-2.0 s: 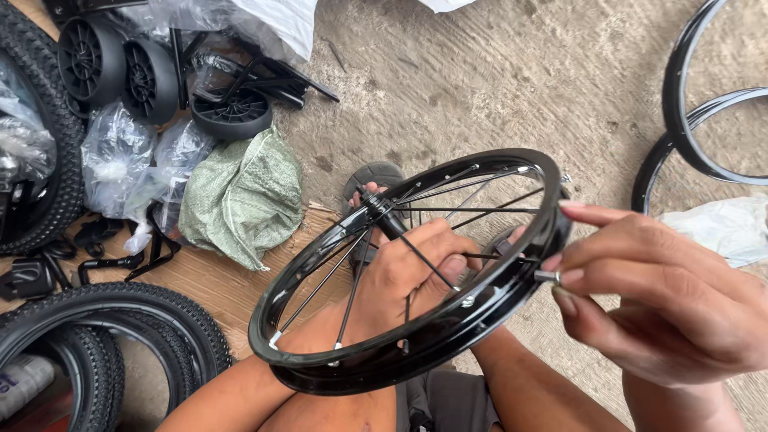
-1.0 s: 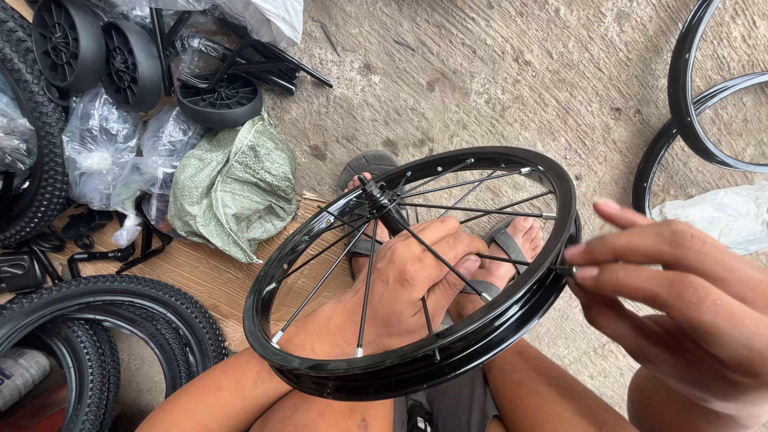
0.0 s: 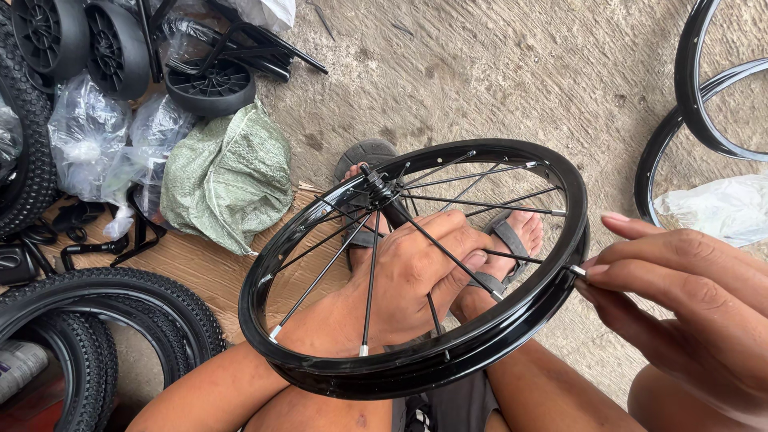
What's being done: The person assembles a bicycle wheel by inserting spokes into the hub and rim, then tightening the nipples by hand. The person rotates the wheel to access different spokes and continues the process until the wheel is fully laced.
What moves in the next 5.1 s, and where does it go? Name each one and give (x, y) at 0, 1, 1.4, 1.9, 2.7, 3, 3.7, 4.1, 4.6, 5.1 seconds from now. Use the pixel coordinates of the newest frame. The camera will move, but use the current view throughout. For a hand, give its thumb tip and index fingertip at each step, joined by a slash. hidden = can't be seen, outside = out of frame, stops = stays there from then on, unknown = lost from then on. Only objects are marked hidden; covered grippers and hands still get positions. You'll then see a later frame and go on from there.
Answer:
black spoked bicycle wheel: (412, 264) (415, 266) (417, 265) (417, 268) (420, 271) (420, 271) (420, 272) (418, 272) (344, 236) (296, 234)
silver spoke nipple: (577, 271) (593, 276) (589, 269) (588, 275) (592, 280) (591, 284) (594, 288) (598, 285) (513, 122) (443, 103)
left hand: (481, 256)/(496, 249) (488, 258)/(493, 251) (487, 259)/(496, 250) (489, 259)/(495, 250) (489, 272)/(504, 253) (492, 274)/(502, 256) (486, 277)/(503, 257) (483, 275)/(502, 254) (394, 220)/(407, 209) (366, 222)/(371, 200)
right hand: (585, 286)/(600, 259) (581, 285)/(613, 275) (585, 281)/(602, 257) (589, 277)/(604, 263) (590, 279)/(601, 268) (588, 279)/(601, 264) (584, 298)/(598, 273) (588, 298)/(604, 274) (553, 160)/(556, 151) (402, 200)/(403, 182)

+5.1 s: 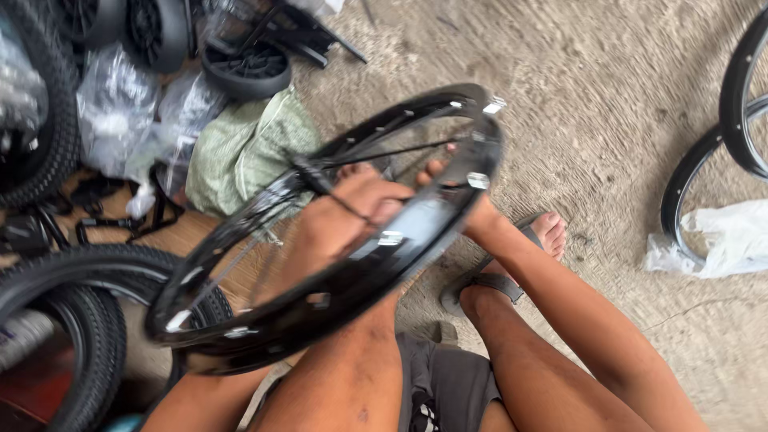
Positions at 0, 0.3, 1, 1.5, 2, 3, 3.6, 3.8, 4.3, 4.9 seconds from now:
black spoked bicycle wheel: (330, 228) (406, 254) (449, 233) (455, 238) (462, 244) (469, 247) (483, 203) (494, 203) (497, 212) (475, 218)
silver spoke nipple: (494, 106) (577, 220) (620, 178) (630, 187) (636, 198) hidden hidden hidden hidden hidden
silver spoke nipple: hidden hidden (590, 242) (587, 253) (583, 257) (588, 277) (611, 215) (622, 215) (641, 224) (590, 245)
left hand: (402, 221)/(408, 198) (471, 240)/(481, 231) (536, 222)/(528, 205) (546, 222)/(534, 214) (535, 239)/(529, 228) (556, 249)/(556, 244) (556, 239)/(555, 240) (558, 232)/(552, 245) (541, 243)/(533, 232) (531, 266)/(518, 271)
right hand: (420, 196)/(422, 177) (473, 201)/(475, 185) (593, 234)/(622, 232) (592, 243)/(615, 238) (602, 276)/(604, 245) (596, 291)/(602, 257) (627, 221)/(626, 202) (633, 214)/(631, 200) (646, 227)/(663, 213) (595, 254)/(619, 237)

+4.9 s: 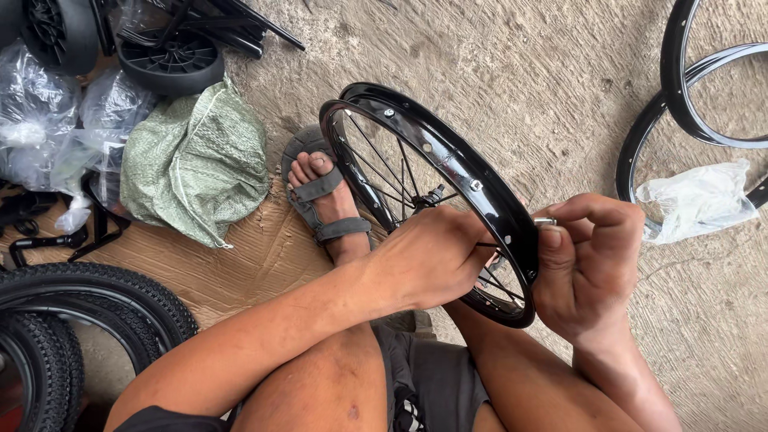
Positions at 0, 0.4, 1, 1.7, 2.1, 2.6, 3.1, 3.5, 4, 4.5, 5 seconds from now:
black spoked bicycle wheel: (432, 204) (431, 206) (434, 202) (440, 206) (440, 207) (439, 208) (438, 208) (435, 206) (430, 189) (427, 180) (435, 197)
silver spoke nipple: (545, 222) (541, 225) (522, 223) (527, 248) (526, 251) (526, 254) (524, 255) hidden hidden hidden (567, 257)
left hand: (491, 248)/(479, 254) (504, 247)/(519, 238) (542, 283)/(526, 251) (538, 296)/(534, 247) (536, 297)/(534, 247) (539, 299)/(530, 256) (536, 302)/(508, 275) (528, 295)/(513, 267) (529, 259)/(518, 244) (525, 246)/(484, 245) (535, 275)/(493, 268)
right hand: (550, 230)/(571, 211) (545, 238)/(563, 215) (534, 233)/(546, 216) (542, 250)/(550, 235) (536, 267)/(541, 240) (538, 271)/(542, 242) (529, 264)/(545, 246) (572, 293)/(571, 264) (541, 318)/(550, 306) (549, 290)/(550, 274) (566, 267)/(577, 250)

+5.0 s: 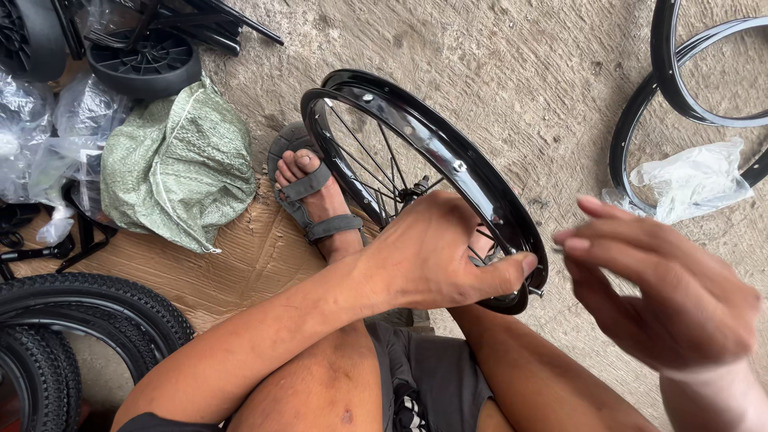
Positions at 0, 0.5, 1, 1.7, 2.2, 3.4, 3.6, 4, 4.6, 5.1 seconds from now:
silver spoke nipple: (559, 248) (515, 231) (514, 233) (509, 236) (511, 239) (510, 246) (512, 249) hidden hidden hidden
left hand: (527, 268)/(486, 262) (525, 284)/(480, 263) (532, 283)/(493, 253) (533, 289)/(522, 243) (535, 291)/(505, 255) (525, 298)/(513, 258) (525, 298)/(506, 267) (517, 304)/(474, 277) (518, 303)/(464, 284) (520, 302)/(461, 283)
right hand: (558, 259)/(569, 241) (515, 257)/(533, 232) (523, 260)/(538, 235) (547, 269)/(522, 221) (543, 267)/(526, 229) (547, 278)/(527, 240) (549, 285)/(533, 240) (552, 289)/(523, 245) (556, 285)/(527, 244) (558, 278)/(530, 243)

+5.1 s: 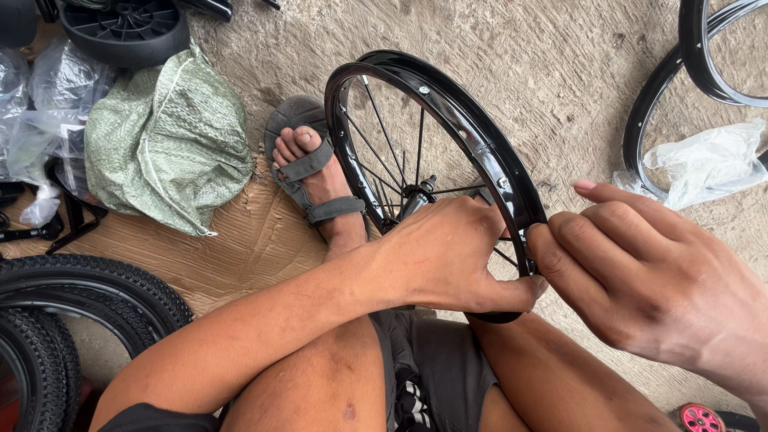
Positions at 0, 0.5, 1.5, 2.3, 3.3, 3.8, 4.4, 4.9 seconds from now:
silver spoke nipple: hidden (525, 243) (525, 247) (528, 250) (521, 252) (509, 247) (517, 251) (518, 248)
left hand: (529, 291)/(467, 269) (524, 293)/(470, 270) (529, 296)/(476, 265) (530, 298)/(491, 270) (519, 299)/(485, 268) (526, 297)/(514, 233) (525, 295)/(507, 239) (525, 297)/(518, 251)
right hand: (569, 266)/(541, 229) (571, 280)/(540, 230) (566, 278)/(540, 235) (562, 276)/(539, 228) (556, 282)/(534, 238) (556, 296)/(526, 245) (559, 285)/(537, 241) (563, 284)/(531, 241)

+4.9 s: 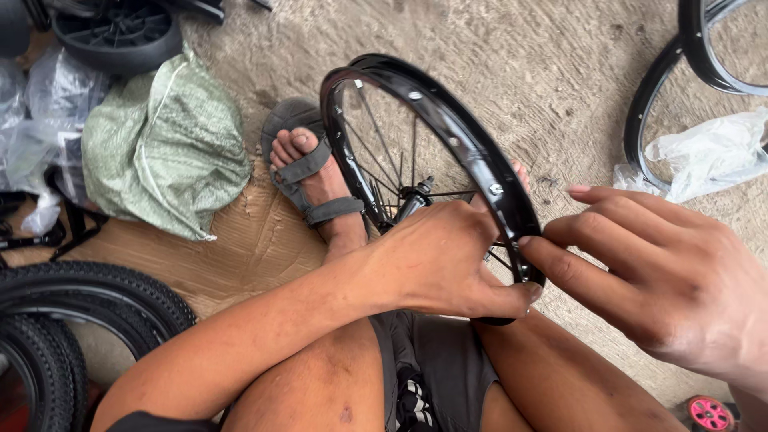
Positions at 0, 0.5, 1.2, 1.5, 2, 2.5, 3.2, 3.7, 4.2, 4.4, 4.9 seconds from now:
black spoked bicycle wheel: (432, 188) (437, 186) (440, 186) (440, 184) (441, 184) (462, 157) (462, 125) stops
silver spoke nipple: (517, 246) (533, 247) (536, 244) (537, 241) (538, 240) hidden hidden hidden hidden hidden hidden
left hand: (525, 295)/(518, 248) (535, 297)/(517, 252) (533, 295)/(522, 249) (539, 293)/(536, 252) (541, 292)/(524, 245) (538, 258)/(544, 190) (429, 155)/(453, 143) (438, 146)/(452, 138) (440, 133)/(442, 113) (443, 146)/(451, 129) (442, 148)/(457, 139)
right hand: (564, 281)/(530, 239) (556, 270)/(538, 224) (548, 270)/(542, 234) (555, 266)/(543, 224) (550, 265)/(547, 231) (577, 194)/(593, 122) (586, 92)/(582, 64) (585, 95)/(577, 64) (586, 98)/(582, 61) (587, 99)/(582, 66) (586, 97)/(580, 68)

